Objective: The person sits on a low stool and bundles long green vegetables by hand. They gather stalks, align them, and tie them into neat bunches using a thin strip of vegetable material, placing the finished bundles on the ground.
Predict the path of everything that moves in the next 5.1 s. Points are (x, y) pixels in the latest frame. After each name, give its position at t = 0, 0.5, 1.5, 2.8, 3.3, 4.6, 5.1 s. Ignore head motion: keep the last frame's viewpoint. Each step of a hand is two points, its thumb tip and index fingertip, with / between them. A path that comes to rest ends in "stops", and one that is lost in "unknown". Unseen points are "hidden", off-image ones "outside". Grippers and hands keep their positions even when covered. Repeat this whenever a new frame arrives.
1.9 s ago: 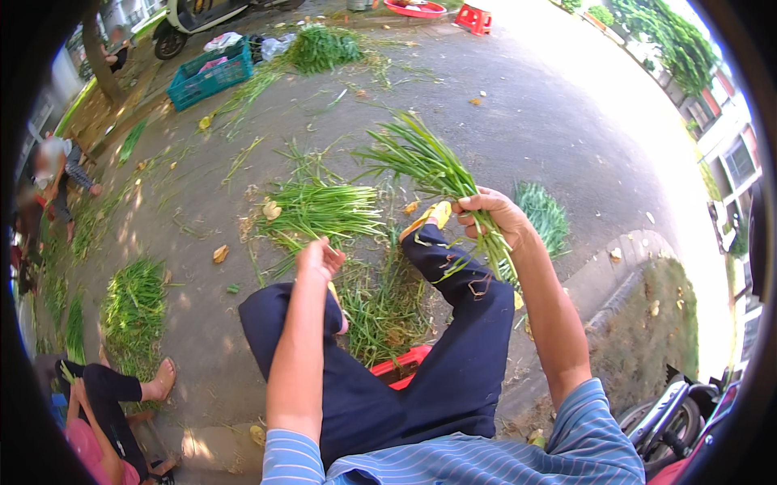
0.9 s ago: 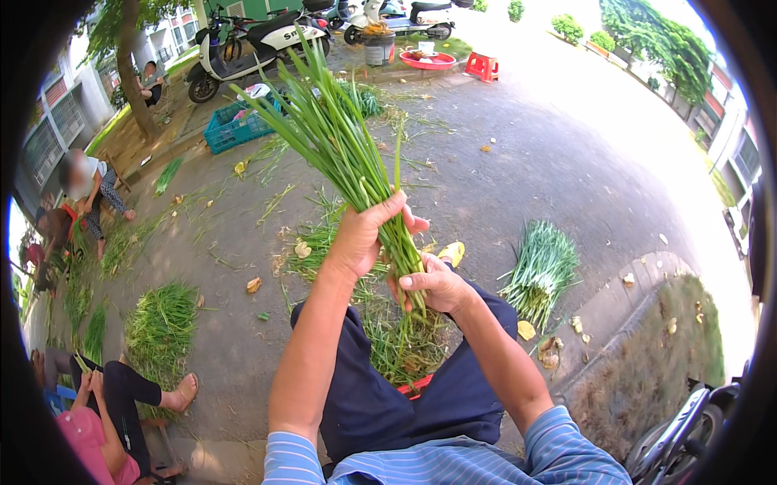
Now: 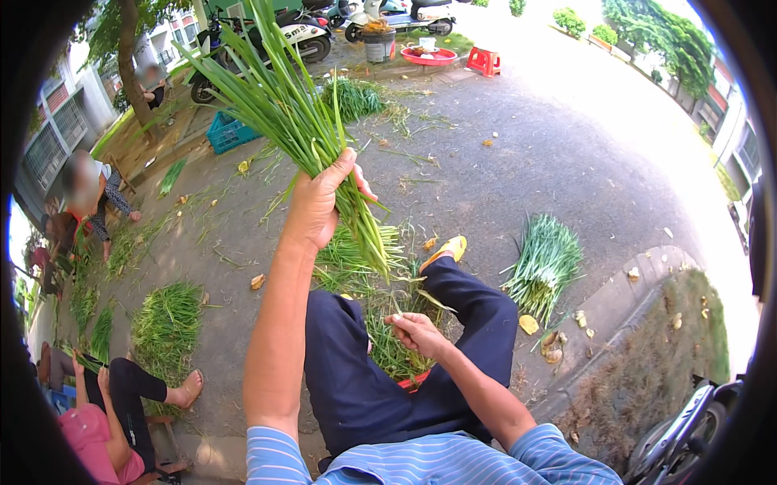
bunch of long green chives: (321, 148) (313, 169) (316, 167) (337, 162) (338, 168) (344, 159) (400, 127)
left hand: (352, 152)/(355, 159) (346, 174)/(349, 185) (352, 176)/(354, 189) (372, 173)/(375, 187) (371, 171)/(373, 187) (379, 166)/(379, 178) (448, 158)/(444, 162)
right hand: (393, 317)/(387, 325) (374, 328)/(392, 295) (391, 357)/(398, 360) (399, 327)/(398, 325) (387, 310)/(401, 282) (419, 304)/(422, 288) (398, 262)/(404, 234)

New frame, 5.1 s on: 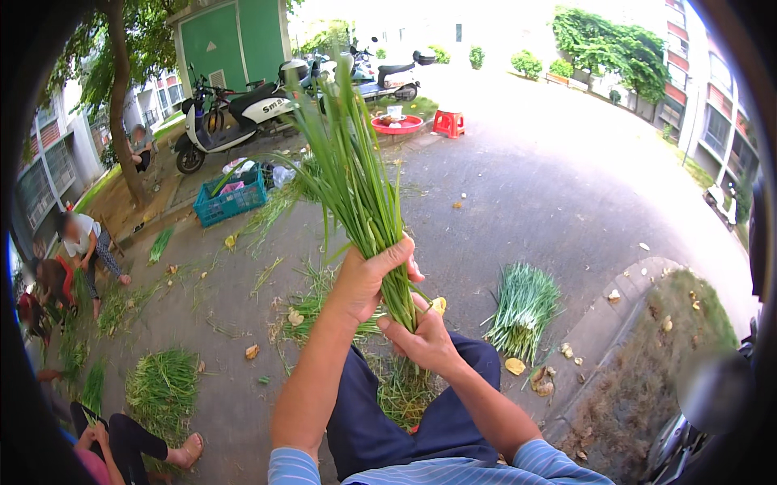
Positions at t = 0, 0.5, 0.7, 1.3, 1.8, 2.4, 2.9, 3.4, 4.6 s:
bunch of long green chives: (374, 221) (397, 229) (407, 231) (407, 235) (400, 238) (399, 240) (407, 245) (410, 255) (383, 204)
single green chive leaf: hidden hidden hidden hidden (433, 211) (477, 221) (523, 198) (490, 177) hidden
left hand: (411, 244)/(409, 245) (435, 303)/(433, 251) (442, 294)/(442, 267) (437, 302)/(436, 288) (433, 305)/(427, 298) (425, 306)/(428, 281) (424, 316)/(430, 290) (426, 323)/(432, 297) (412, 267)/(411, 272)
right hand: (381, 325)/(384, 302) (393, 312)/(392, 301) (395, 314)/(398, 303) (431, 303)/(440, 279) (414, 279)/(420, 269) (468, 236)/(462, 239) (525, 200)/(513, 197) (497, 172)/(489, 177) (424, 338)/(424, 329)

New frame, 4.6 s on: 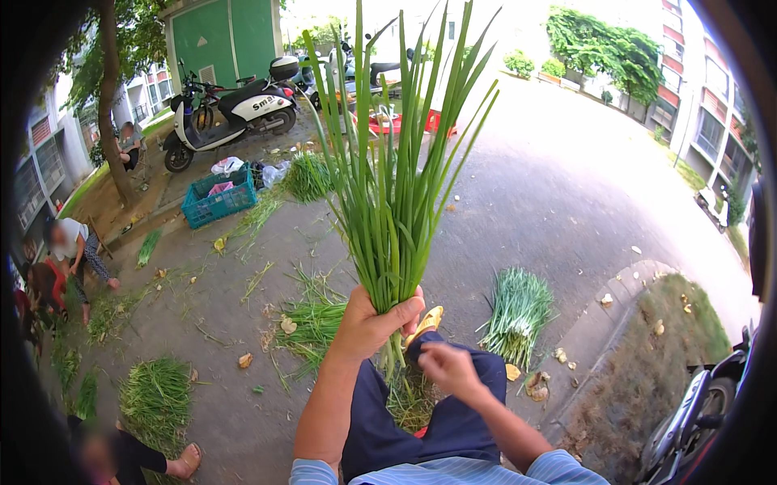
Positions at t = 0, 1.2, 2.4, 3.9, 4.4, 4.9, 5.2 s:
bunch of long green chives: (388, 230) (452, 179) (433, 121) (436, 123) (420, 137) (442, 137) (447, 140)
left hand: (421, 299)/(418, 303) (481, 274)/(466, 261) (455, 233)/(466, 198) (446, 219)/(476, 186) (440, 200)/(457, 196) (469, 193)/(480, 201) (475, 194)/(487, 211)
right hand: (425, 356)/(425, 347) (542, 202)/(533, 201) (465, 325)/(465, 308) (519, 319)/(518, 305) (458, 331)/(467, 290) (472, 250)/(482, 241) (508, 220)/(507, 229)

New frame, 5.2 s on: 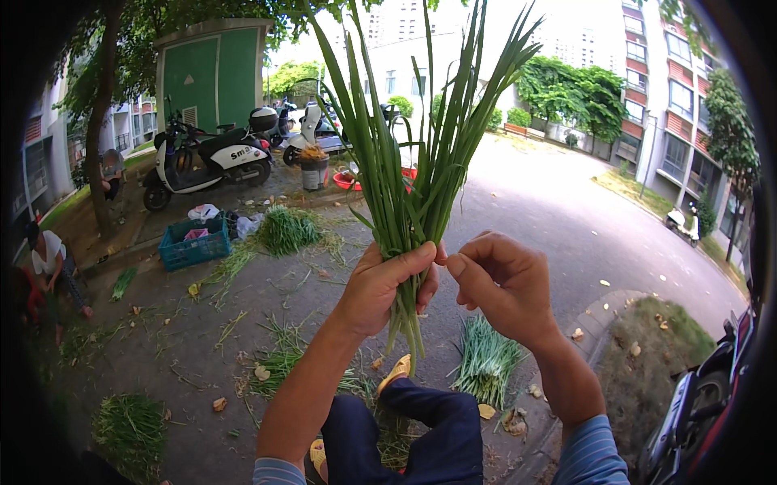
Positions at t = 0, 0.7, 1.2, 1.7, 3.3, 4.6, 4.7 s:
bunch of long green chives: (406, 200) (419, 212) (424, 203) (433, 185) (387, 179) stops
left hand: (427, 241)/(438, 254) (445, 283)/(443, 264) (449, 283)/(448, 258) (459, 278)/(460, 230) (420, 233)/(423, 215) (409, 205)/(428, 210) (407, 205)/(426, 209)
right hand: (453, 260)/(454, 267) (523, 169)/(503, 179) (663, 149)/(638, 131) (465, 269)/(458, 244) (509, 431)/(502, 430) (416, 317)/(421, 308) (415, 326)/(419, 317)

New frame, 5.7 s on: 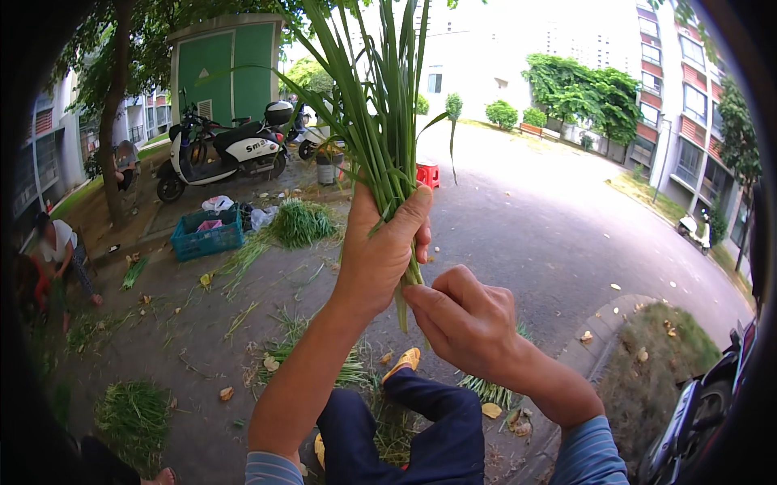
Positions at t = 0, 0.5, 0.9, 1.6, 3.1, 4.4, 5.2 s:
bunch of long green chives: (388, 158) (370, 160) (389, 182) (440, 224) (410, 212) (413, 187) (425, 196)
left hand: (429, 190)/(412, 180) (409, 188)/(400, 179) (418, 221)/(421, 212) (443, 298)/(452, 303) (394, 260)/(446, 264) (401, 226)/(453, 220) (411, 248)/(460, 231)
right hand: (422, 306)/(417, 288) (402, 416)/(396, 408) (433, 326)/(439, 321) (446, 223)/(417, 180) (478, 293)/(502, 250) (448, 412)/(447, 402) (466, 275)/(466, 280)

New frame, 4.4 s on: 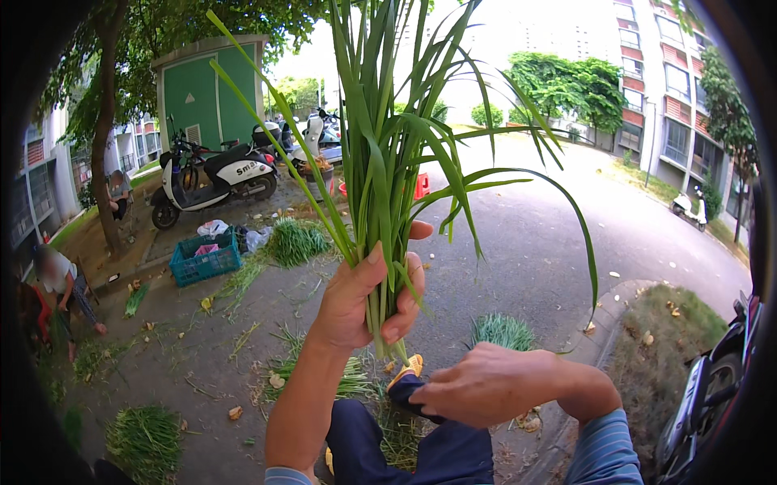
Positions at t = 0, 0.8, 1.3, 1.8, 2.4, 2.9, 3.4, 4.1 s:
bunch of long green chives: (381, 200) (394, 208) (396, 205) (385, 215) (351, 211) (336, 209) (362, 213) (362, 286)
left hand: (370, 237)/(424, 226) (383, 257)/(432, 236) (376, 255)/(426, 232) (393, 266)/(423, 251) (361, 244)/(385, 239) (336, 236)/(371, 232) (371, 237)/(392, 233) (381, 320)/(390, 308)
right hand: (437, 409)/(436, 400) (438, 277)/(441, 282) (421, 285)/(421, 282) (459, 261)/(464, 268) (610, 403)/(594, 390) (421, 442)/(423, 436) (383, 304)/(395, 299) (397, 380)/(398, 366)

